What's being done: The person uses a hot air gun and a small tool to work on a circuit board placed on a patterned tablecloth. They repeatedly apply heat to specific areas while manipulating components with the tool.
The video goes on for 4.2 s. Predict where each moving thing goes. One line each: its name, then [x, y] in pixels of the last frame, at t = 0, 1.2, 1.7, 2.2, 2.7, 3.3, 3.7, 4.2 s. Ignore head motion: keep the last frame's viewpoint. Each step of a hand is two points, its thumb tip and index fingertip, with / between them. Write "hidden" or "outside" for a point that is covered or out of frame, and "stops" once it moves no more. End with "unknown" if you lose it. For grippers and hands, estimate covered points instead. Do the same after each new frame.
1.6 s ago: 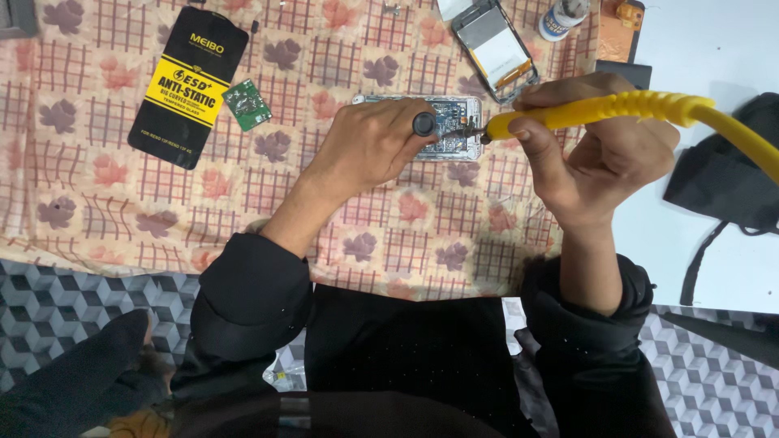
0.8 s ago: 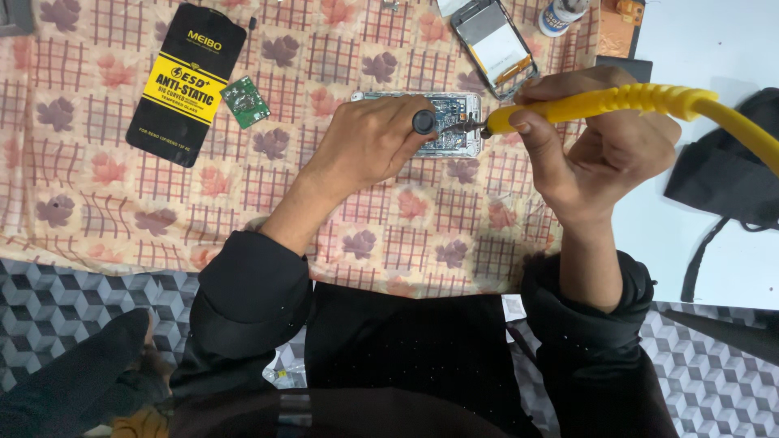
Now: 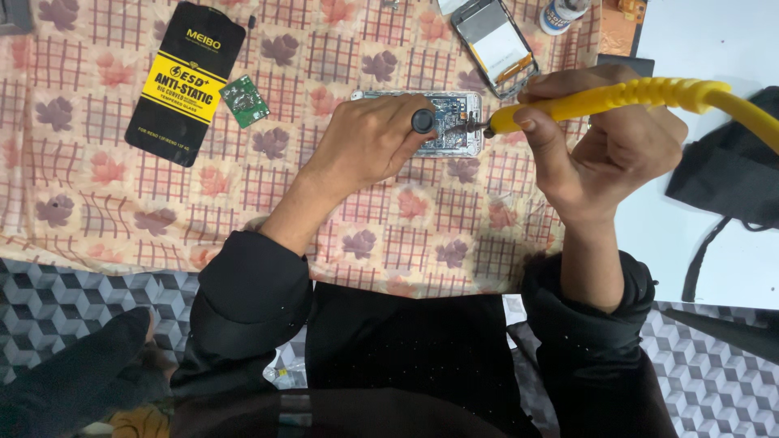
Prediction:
yellow soldering iron: [579, 103] [582, 100] [582, 98] [578, 98] [582, 97] [572, 88] [559, 90] [565, 91]

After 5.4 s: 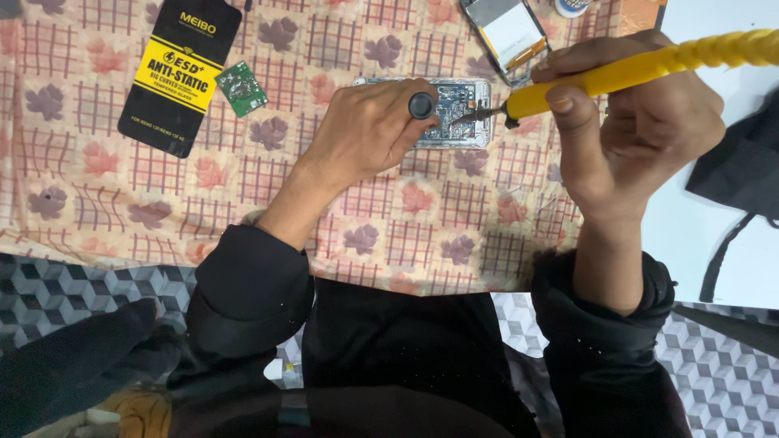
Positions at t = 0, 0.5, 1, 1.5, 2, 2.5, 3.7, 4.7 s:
right hand: [548, 84]/[562, 67] [545, 87]/[555, 60] [537, 82]/[547, 59] [538, 80]/[549, 65] [543, 86]/[556, 73] [536, 84]/[548, 69] [538, 92]/[552, 83] [537, 86]/[556, 97]

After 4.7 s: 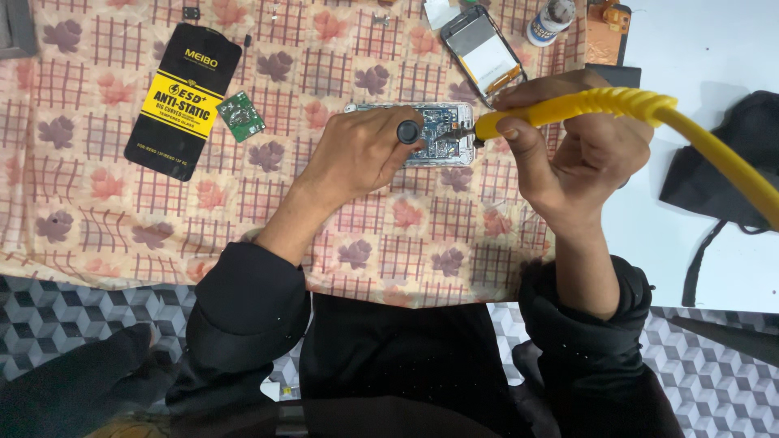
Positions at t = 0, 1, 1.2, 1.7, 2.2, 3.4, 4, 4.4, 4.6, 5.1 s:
right hand: [501, 113]/[519, 121] [494, 110]/[507, 105] [497, 110]/[510, 106] [494, 107]/[507, 105] [498, 107]/[511, 104] [497, 109]/[513, 114] [496, 104]/[511, 106] [499, 105]/[510, 100] [497, 106]/[509, 101] [495, 105]/[510, 109]

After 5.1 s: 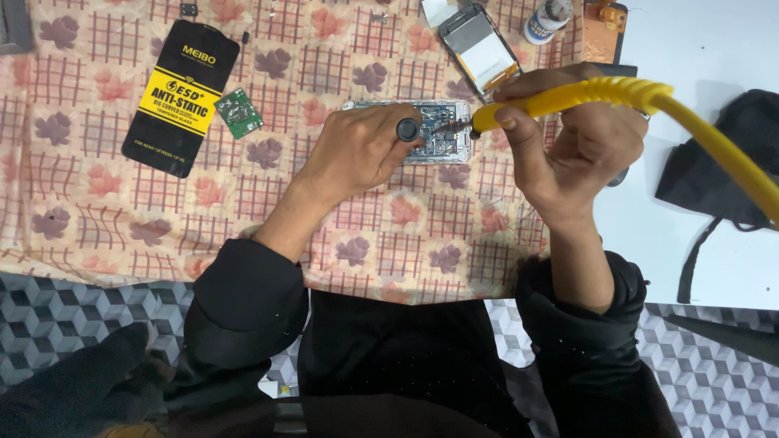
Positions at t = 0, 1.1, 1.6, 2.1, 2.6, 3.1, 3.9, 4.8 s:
right hand: [497, 101]/[511, 106] [495, 103]/[509, 107] [497, 98]/[513, 96] [498, 101]/[516, 97] [502, 102]/[523, 116] [501, 104]/[515, 95] [500, 103]/[511, 95] [498, 107]/[509, 103]

